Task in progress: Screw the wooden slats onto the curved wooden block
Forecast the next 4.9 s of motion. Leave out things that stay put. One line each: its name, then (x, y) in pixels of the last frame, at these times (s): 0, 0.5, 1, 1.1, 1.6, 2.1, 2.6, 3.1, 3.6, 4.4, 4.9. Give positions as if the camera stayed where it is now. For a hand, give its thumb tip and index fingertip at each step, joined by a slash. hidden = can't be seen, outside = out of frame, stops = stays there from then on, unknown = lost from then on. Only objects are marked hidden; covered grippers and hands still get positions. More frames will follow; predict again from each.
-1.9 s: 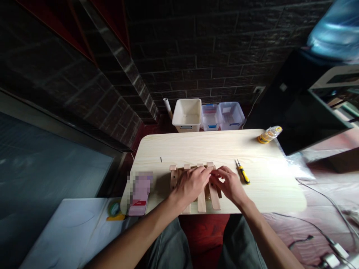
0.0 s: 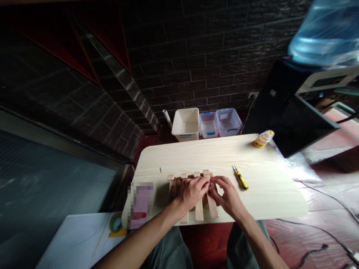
small dark screw: hidden hidden hidden hidden hidden hidden hidden (219, 175) (222, 182) (223, 174) (223, 173)
left hand: (207, 185)/(209, 184) (205, 186)/(208, 183) (203, 191)/(203, 187) (203, 192)/(202, 188) (200, 189)/(204, 183) (206, 185)/(209, 177) stops
right hand: (213, 189)/(210, 182) (211, 184)/(208, 183) (209, 185)/(206, 185) (209, 184)/(207, 185) (211, 181)/(207, 182) (209, 180)/(205, 179) (208, 181)/(205, 178) (223, 178)/(222, 178) (227, 186)/(225, 185) (228, 177)/(227, 177) (228, 175)/(227, 175)

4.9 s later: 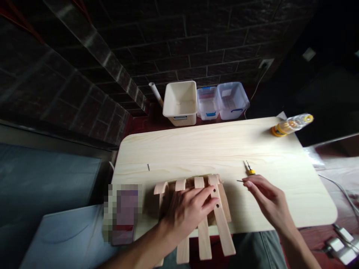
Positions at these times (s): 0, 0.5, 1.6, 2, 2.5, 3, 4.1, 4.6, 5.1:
small dark screw: (240, 181) hidden hidden hidden (233, 198) (249, 191) (243, 182) (239, 185) (226, 189)
left hand: (215, 200)/(215, 189) (214, 202)/(215, 194) (215, 210)/(215, 203) (216, 213)/(215, 207) (220, 214)/(219, 199) (218, 209)/(219, 195) (217, 201)/(217, 188) stops
right hand: (248, 187)/(244, 185) (223, 199)/(216, 196) (221, 214)/(216, 204) (222, 215)/(216, 205) (243, 207)/(235, 196) (260, 199)/(252, 190) (251, 187)/(247, 183) (247, 190)/(244, 188) (235, 193)/(230, 192)

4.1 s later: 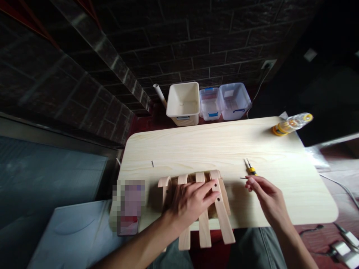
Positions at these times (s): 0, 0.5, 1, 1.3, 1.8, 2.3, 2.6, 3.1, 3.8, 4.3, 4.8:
small dark screw: (243, 178) (238, 180) (225, 182) hidden hidden hidden hidden hidden hidden hidden hidden
left hand: (216, 194)/(217, 182) (217, 193)/(217, 182) (216, 192)/(218, 181) (215, 194)/(215, 187) (215, 199)/(217, 187) (216, 201)/(218, 187) (215, 201)/(216, 189) (216, 203)/(218, 185) (213, 198)/(214, 198) stops
right hand: (250, 182)/(247, 180) (245, 184)/(243, 183) (233, 187)/(229, 186) (222, 189)/(215, 186) (221, 199)/(215, 193) (227, 204)/(219, 195) (222, 199)/(215, 191) (218, 199)/(214, 192) (218, 203)/(216, 196) (218, 203)/(217, 197) (221, 204)/(219, 199)

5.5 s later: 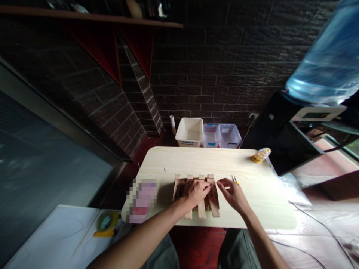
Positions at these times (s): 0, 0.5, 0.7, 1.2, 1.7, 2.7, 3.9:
yellow and black screwdriver: (236, 182) (237, 187) (236, 186) (220, 183) (218, 184) (217, 182) (216, 181)
right hand: (220, 184)/(219, 185) (239, 194)/(240, 193) (241, 193)/(240, 191) (226, 188)/(221, 183) (222, 188)/(218, 184) (220, 185)/(219, 180) (220, 185)/(218, 179)

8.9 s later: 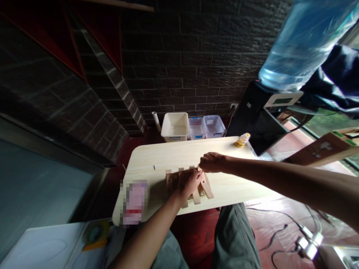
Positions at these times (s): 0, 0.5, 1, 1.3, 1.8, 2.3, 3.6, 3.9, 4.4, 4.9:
yellow and black screwdriver: (201, 167) (202, 166) (204, 166) (202, 167) (203, 169) (203, 169) (204, 180) (205, 182) (203, 183) (202, 184)
left hand: (200, 174)/(200, 178) (202, 174)/(200, 178) (202, 174)/(201, 177) (201, 174)/(199, 179) (201, 174)/(199, 181) (201, 175)/(200, 180) (201, 186)/(200, 192) (203, 187)/(201, 193) (205, 190)/(201, 195) (203, 190)/(201, 191)

